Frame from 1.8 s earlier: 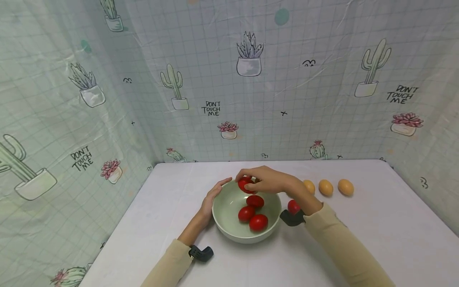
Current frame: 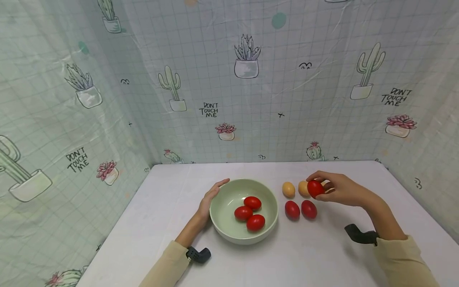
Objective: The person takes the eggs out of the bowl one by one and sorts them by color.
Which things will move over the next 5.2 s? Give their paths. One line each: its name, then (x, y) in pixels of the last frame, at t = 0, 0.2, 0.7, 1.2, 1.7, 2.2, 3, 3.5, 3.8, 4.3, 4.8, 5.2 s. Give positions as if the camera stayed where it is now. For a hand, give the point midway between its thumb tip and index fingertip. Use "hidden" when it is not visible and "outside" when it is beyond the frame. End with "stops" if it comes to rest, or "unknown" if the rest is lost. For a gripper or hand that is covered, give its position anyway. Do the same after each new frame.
red egg: (316, 189) (321, 191) (328, 199) (328, 208) stops
right hand: (310, 192) (316, 194) (324, 202) (324, 209) (324, 208) (324, 208) (328, 200) (320, 193) (316, 192) (291, 188) (256, 186) (242, 193)

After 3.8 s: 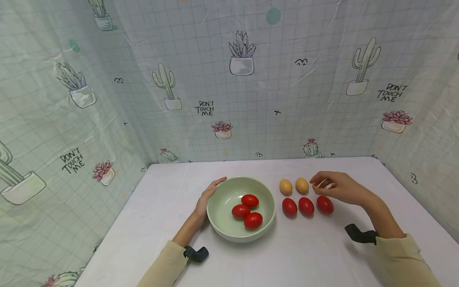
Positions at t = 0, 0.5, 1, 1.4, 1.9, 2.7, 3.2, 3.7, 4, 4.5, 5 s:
red egg: (250, 201) (250, 201) (250, 201) (250, 201) (250, 201) (248, 202) (245, 199) (244, 193) (247, 191) (258, 185) (272, 180)
right hand: (312, 189) (287, 186) (252, 184) (239, 191) (239, 198) (241, 204) (239, 200) (239, 195) (243, 194) (254, 188) (270, 183)

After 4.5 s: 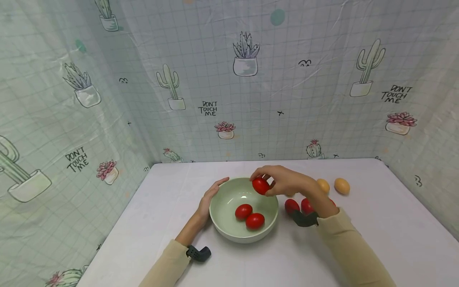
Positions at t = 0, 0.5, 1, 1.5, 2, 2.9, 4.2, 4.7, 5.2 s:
red egg: (261, 186) (275, 181) (302, 180) (324, 184) (340, 189) (349, 201) (350, 205) stops
right hand: (257, 189) (273, 184) (298, 183) (320, 186) (334, 189) (346, 202) (349, 203) (349, 200) (346, 193)

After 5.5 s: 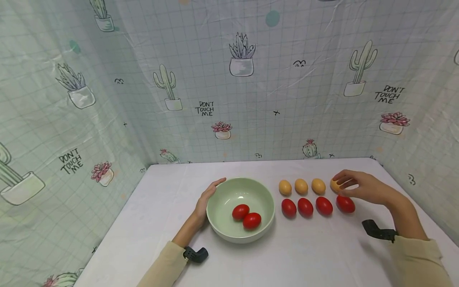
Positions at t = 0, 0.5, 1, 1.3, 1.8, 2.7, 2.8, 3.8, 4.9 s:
red egg: (240, 212) (240, 212) (240, 212) (240, 212) (240, 212) (240, 212) (240, 212) (240, 215) (236, 202)
right hand: (334, 189) (320, 186) (305, 187) (293, 184) (268, 181) (235, 195) (233, 196) (232, 214) (228, 202)

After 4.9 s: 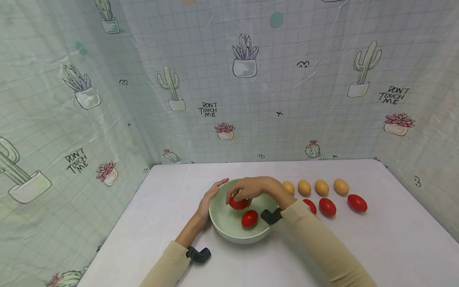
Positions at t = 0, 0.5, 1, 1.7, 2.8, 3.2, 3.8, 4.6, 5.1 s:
red egg: (239, 203) (244, 192) (267, 183) (310, 178) (371, 186) (379, 192) (379, 198) stops
right hand: (231, 203) (240, 197) (262, 188) (304, 184) (365, 187) (374, 193) (374, 198) stops

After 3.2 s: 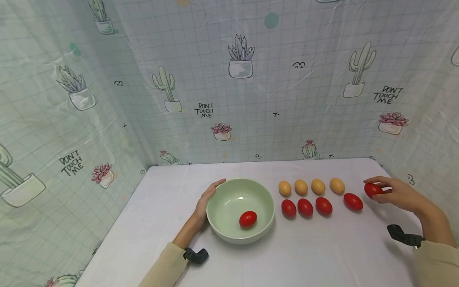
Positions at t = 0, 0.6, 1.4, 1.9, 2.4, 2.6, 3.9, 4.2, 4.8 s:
right hand: (368, 191) (369, 196) (369, 197) (371, 196) (373, 192) (369, 189) (312, 185) (291, 183) (250, 192)

